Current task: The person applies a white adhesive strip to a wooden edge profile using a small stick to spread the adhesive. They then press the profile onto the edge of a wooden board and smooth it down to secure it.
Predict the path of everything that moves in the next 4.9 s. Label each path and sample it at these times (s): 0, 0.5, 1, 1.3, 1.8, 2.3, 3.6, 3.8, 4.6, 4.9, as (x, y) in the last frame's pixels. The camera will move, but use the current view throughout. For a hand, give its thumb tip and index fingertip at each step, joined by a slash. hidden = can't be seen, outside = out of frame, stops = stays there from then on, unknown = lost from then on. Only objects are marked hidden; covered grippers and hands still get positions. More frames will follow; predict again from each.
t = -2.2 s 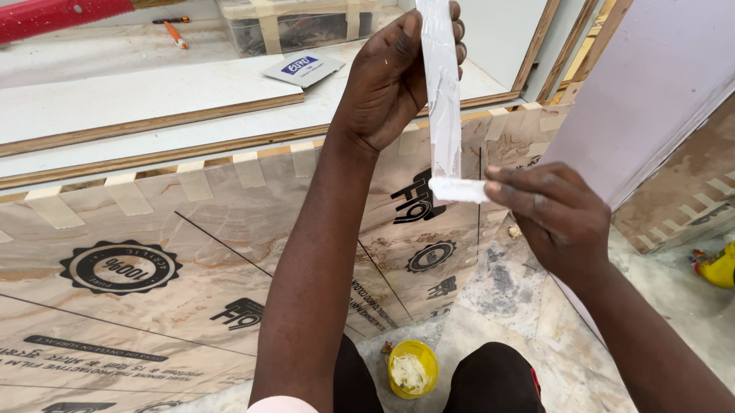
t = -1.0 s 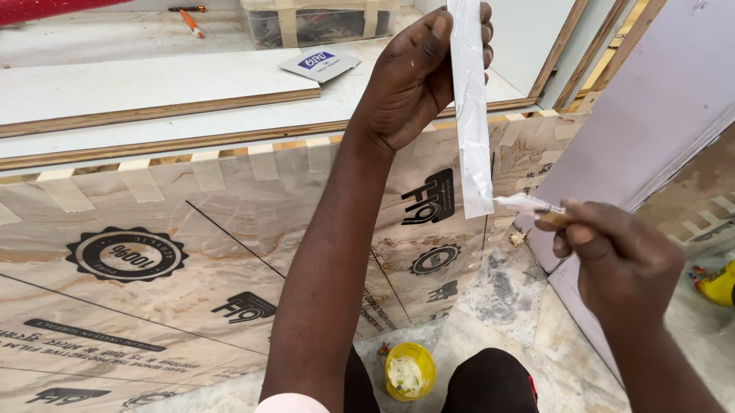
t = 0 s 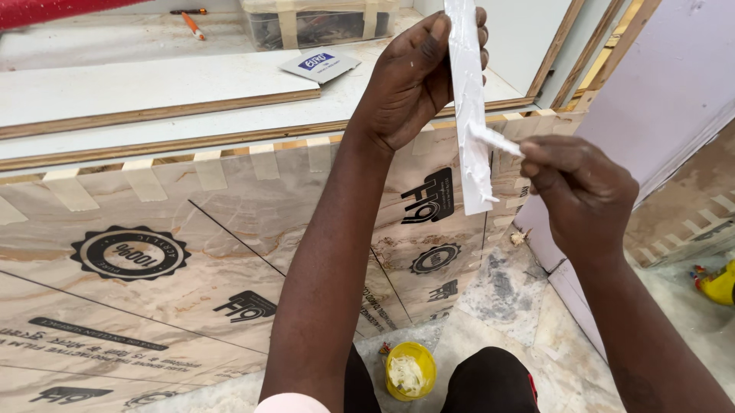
gold edge profile strip with white back: (467, 86) (463, 74) (462, 77) (468, 82) (471, 85) (471, 86) (465, 81) (465, 81) (486, 97) (476, 87)
small adhesive spreader stick: (508, 146) (486, 189) (481, 209) (512, 226) (489, 157) (515, 241) (484, 144) (478, 189) (523, 74) (508, 159)
left hand: (437, 30)/(479, 18) (428, 32)/(465, 20) (432, 29)/(466, 27) (438, 28)/(472, 26) (441, 30)/(475, 31) (445, 33)/(478, 34) (438, 30)/(474, 26) (439, 32)/(471, 38) (463, 48)/(498, 37) (451, 38)/(486, 26)
right hand: (528, 161)/(529, 152) (509, 203)/(505, 190) (503, 221)/(499, 207) (539, 221)/(532, 219) (513, 169)/(512, 160) (546, 229)/(541, 228) (512, 147)/(507, 139) (504, 191)/(496, 184) (551, 85)/(549, 84) (539, 148)/(533, 145)

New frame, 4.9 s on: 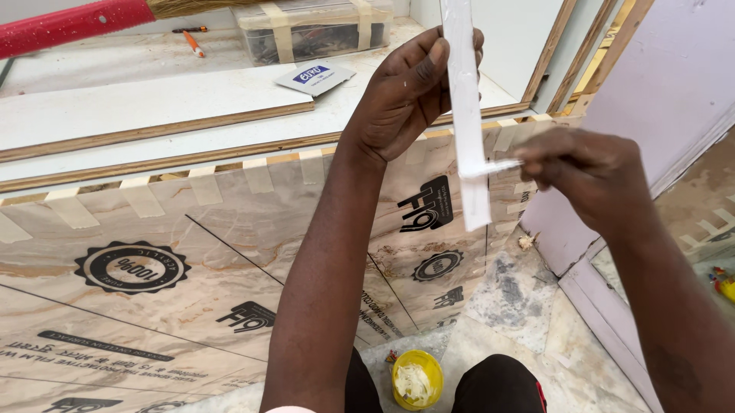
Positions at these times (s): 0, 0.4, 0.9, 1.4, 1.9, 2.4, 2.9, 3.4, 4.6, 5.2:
gold edge profile strip with white back: (464, 98) (459, 100) (464, 103) (461, 103) (460, 104) (451, 104) (460, 114) (462, 106) (461, 140) (459, 136)
small adhesive spreader stick: (501, 166) (489, 145) (511, 246) (501, 199) (527, 186) (478, 223) (539, 201) (493, 203) outside (527, 8)
left hand: (436, 52)/(472, 38) (430, 50)/(470, 44) (428, 47)/(466, 46) (429, 50)/(466, 51) (425, 49)/(466, 46) (412, 51)/(455, 52) (424, 69)/(473, 50) (437, 58)/(478, 54) (456, 73)/(496, 76) (450, 70)/(494, 77)
right hand: (532, 156)/(525, 152) (518, 143)/(512, 137) (544, 232)/(535, 226) (530, 196)/(525, 193) (561, 180)/(557, 184) (511, 223)/(505, 213) (567, 212)/(561, 203) (523, 200)/(512, 197) (582, 26)/(583, 10) (555, 42)/(556, 37)

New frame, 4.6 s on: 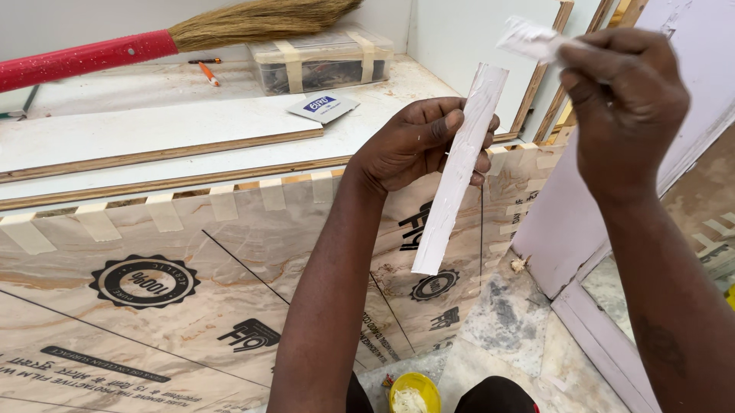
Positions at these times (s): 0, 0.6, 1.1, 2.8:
gold edge profile strip with white back: (461, 168) (458, 164) (458, 163) (472, 225)
small adhesive spreader stick: (544, 45) (518, 70) (506, 90) outside
right hand: (560, 75)/(560, 63) (539, 87)/(539, 84) (531, 98)/(531, 96) (494, 303)/(494, 298)

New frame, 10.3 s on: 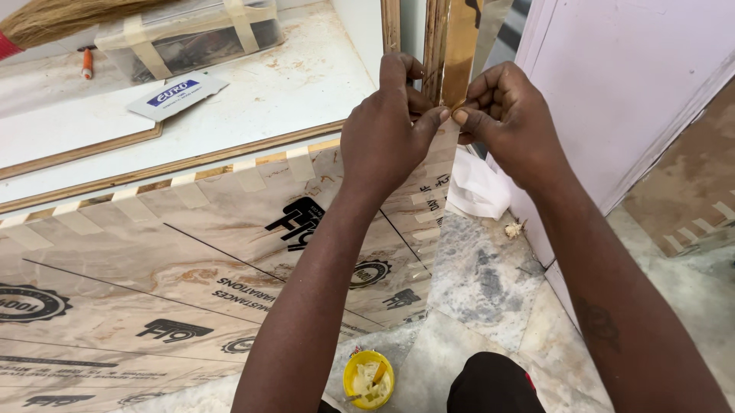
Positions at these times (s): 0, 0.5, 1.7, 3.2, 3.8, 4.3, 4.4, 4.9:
gold edge profile strip with white back: (461, 34) (456, 38) (458, 27) outside outside outside outside outside
left hand: (443, 110)/(414, 71) (440, 109)/(411, 75) (415, 128)/(417, 101) (438, 61)/outside outside outside outside outside
right hand: (459, 110)/(472, 94) (478, 87)/(480, 80) (446, 81)/(467, 57) (463, 87)/outside (453, 90)/outside (451, 89)/outside (450, 88)/outside (448, 85)/outside

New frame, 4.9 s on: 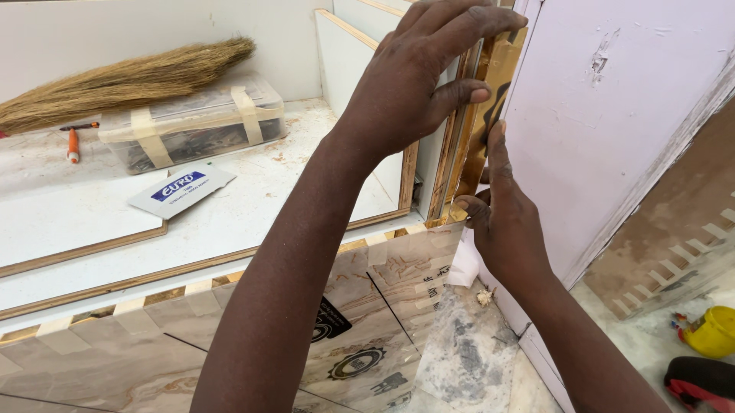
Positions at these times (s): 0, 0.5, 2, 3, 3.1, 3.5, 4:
gold edge profile strip with white back: (488, 112) (489, 100) (471, 125) stops
left hand: (489, 95)/(512, 19) (488, 88)/(513, 17) (457, 162)/(443, 151) stops
right hand: (464, 198)/(501, 128) (463, 198)/(472, 133) (468, 113)/(491, 36) (483, 69)/(487, 38) (487, 63)/(488, 36) (490, 54)/(488, 34) (489, 49)/(505, 4)

